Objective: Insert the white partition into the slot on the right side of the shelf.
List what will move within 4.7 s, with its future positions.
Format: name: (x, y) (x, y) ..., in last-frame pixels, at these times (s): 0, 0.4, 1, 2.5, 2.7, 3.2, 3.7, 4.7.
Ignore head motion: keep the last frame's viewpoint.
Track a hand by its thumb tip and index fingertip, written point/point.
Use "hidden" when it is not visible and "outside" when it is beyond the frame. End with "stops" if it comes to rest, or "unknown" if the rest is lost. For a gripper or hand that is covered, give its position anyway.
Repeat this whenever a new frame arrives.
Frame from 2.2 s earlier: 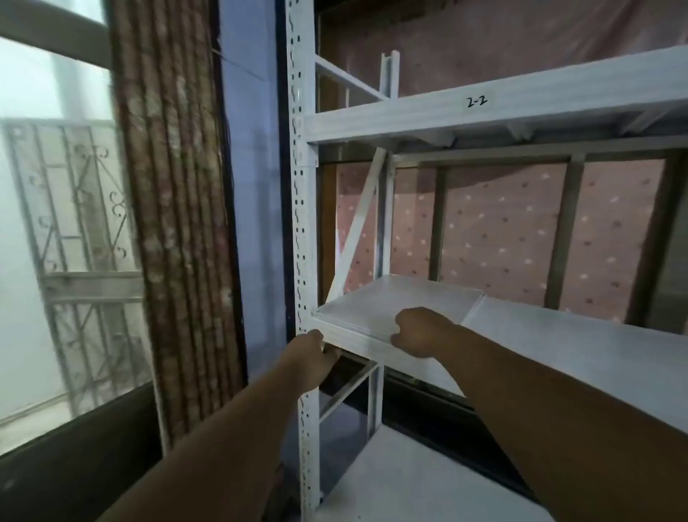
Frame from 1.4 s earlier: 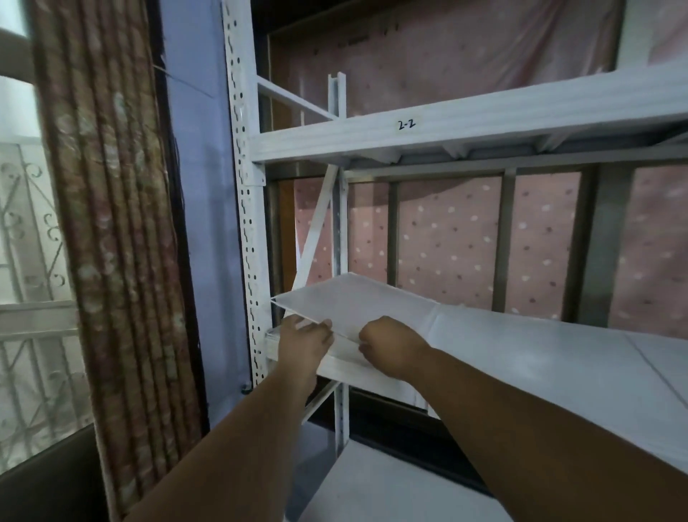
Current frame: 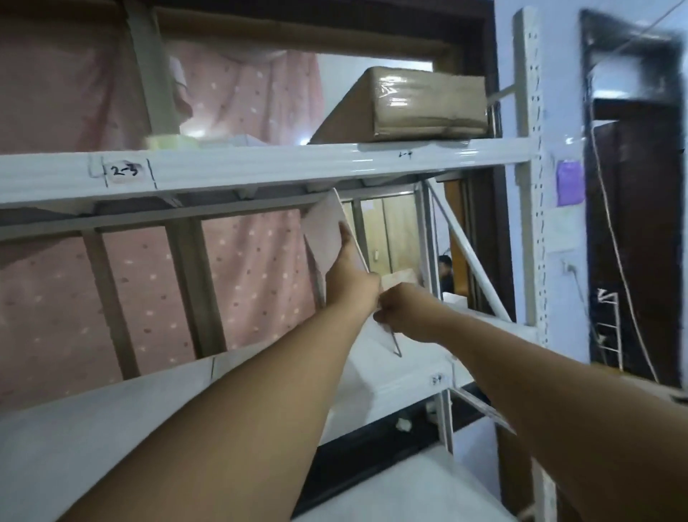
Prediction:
white partition panel: (335, 253) (416, 262) (415, 259) (421, 258) (420, 258) (418, 259) (423, 261) (409, 269)
left hand: (365, 282)/(340, 220) (445, 278)/(421, 224) (456, 282)/(429, 234) (460, 280)/(438, 241) (459, 279)/(438, 240) (455, 282)/(435, 243) (459, 286)/(441, 250) (456, 300)/(437, 269)
right hand: (379, 317)/(387, 328) (451, 312)/(454, 320) (452, 309)/(453, 314) (455, 306)/(454, 313) (454, 306)/(452, 312) (454, 308)/(452, 314) (459, 311)/(458, 318) (459, 323)/(458, 332)

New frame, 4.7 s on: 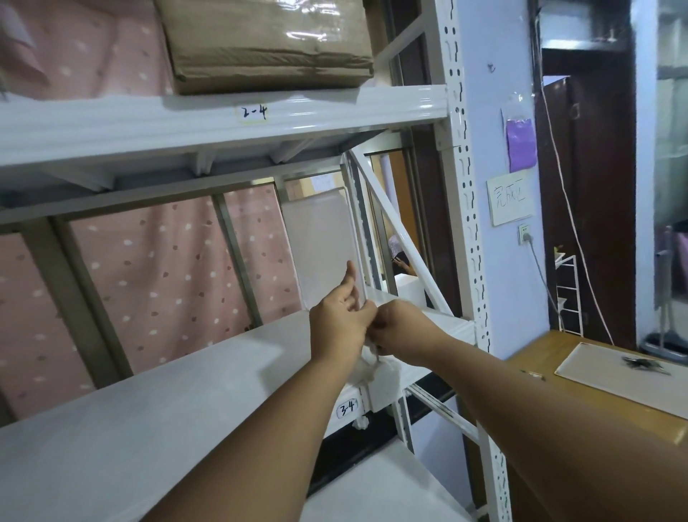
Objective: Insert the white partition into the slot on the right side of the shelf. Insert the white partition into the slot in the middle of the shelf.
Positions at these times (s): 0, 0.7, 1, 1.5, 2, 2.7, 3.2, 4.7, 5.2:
white partition panel: hidden hidden hidden hidden outside outside outside (35, 369) (49, 361)
left hand: (369, 303)/(346, 265) (330, 316)/(291, 296) (270, 344)/(242, 320) (29, 426)/(17, 389) outside unknown
right hand: (375, 331)/(374, 343) (356, 344)/(388, 344) (328, 351)/(376, 310) (145, 426)/(214, 377) outside unknown

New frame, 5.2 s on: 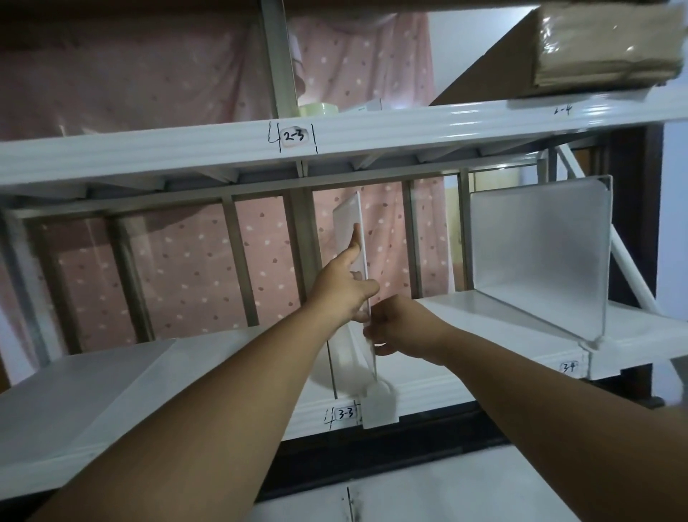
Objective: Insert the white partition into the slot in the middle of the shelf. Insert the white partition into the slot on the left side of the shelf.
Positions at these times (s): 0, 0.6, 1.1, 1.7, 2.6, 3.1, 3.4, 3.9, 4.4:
white partition panel: (75, 396) (75, 396) (75, 396) (75, 396) (75, 396) (75, 396) (78, 401) (65, 343) (131, 304)
left hand: (373, 289)/(359, 235) (379, 298)/(367, 240) (377, 309)/(360, 254) (370, 326)/(336, 273) (64, 407)/(32, 385) outside outside outside (80, 336)/(52, 280)
right hand: (372, 333)/(373, 336) (381, 336)/(380, 343) (378, 347)/(383, 357) (364, 352)/(385, 357) (143, 387)/(184, 362) outside outside/(4, 458) (10, 416)/(21, 421) (75, 371)/(94, 365)

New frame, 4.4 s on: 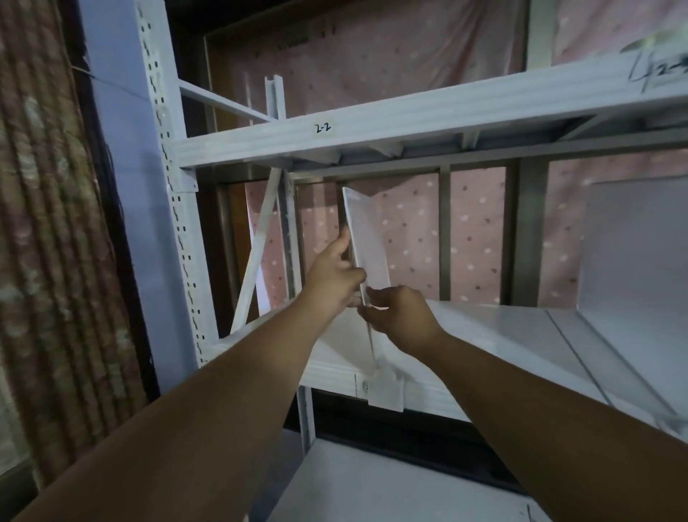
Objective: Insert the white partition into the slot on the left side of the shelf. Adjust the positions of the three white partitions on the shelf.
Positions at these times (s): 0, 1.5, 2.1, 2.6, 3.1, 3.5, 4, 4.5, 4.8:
white partition panel: (368, 258) (397, 264) (397, 266) (397, 273) (397, 273) (397, 273) (395, 267) (380, 265) (382, 264)
left hand: (368, 278)/(350, 227) (387, 283)/(373, 232) (384, 299)/(378, 251) (340, 339)/(335, 352) (354, 418)/(397, 434) (368, 410)/(419, 411) (397, 404)/(411, 399) (381, 402)/(389, 398) (379, 402)/(390, 396)
right hand: (360, 306)/(366, 304) (384, 317)/(388, 331) (382, 327)/(391, 343) (399, 359)/(419, 317) (399, 392)/(409, 351) (402, 387)/(418, 382) (402, 388)/(415, 375) (386, 389)/(416, 383) (386, 390)/(415, 383)

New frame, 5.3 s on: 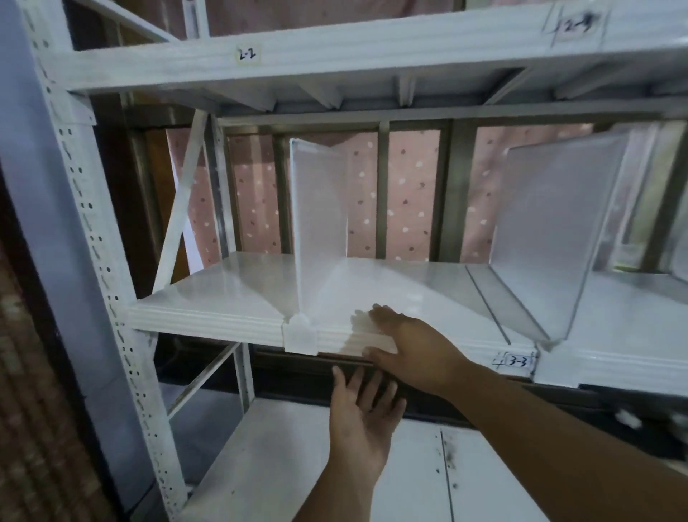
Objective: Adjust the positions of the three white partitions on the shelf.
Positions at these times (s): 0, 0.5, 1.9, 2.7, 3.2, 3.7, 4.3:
white partition panel: (550, 226) (550, 226) (538, 227) (530, 226) (522, 238) stops
left hand: (345, 362)/(375, 366) (507, 386)/(540, 404) (511, 363)/(574, 379) (508, 363)/(554, 369) (569, 388)/(621, 408) outside outside
right hand: (369, 347)/(373, 303) (549, 397)/(538, 352) (566, 364)/(572, 350) (546, 369)/(576, 359) (610, 379)/(628, 330) outside outside

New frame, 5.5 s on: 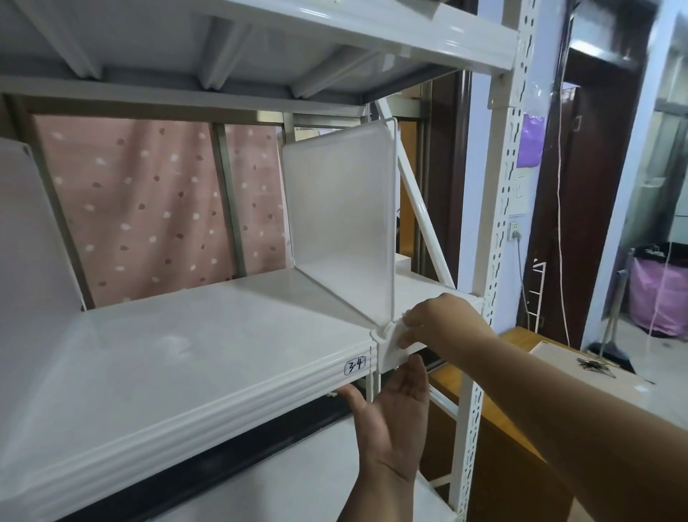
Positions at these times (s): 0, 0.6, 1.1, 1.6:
white partition panel: (341, 215) (332, 215) (330, 216) (321, 221)
left hand: (355, 364)/(414, 365) (352, 372)/(401, 360) (348, 376)/(402, 365) (334, 415)/(345, 430)
right hand: (399, 341)/(408, 337) (388, 342)/(409, 331) (383, 346)/(405, 331) (379, 369)/(402, 338)

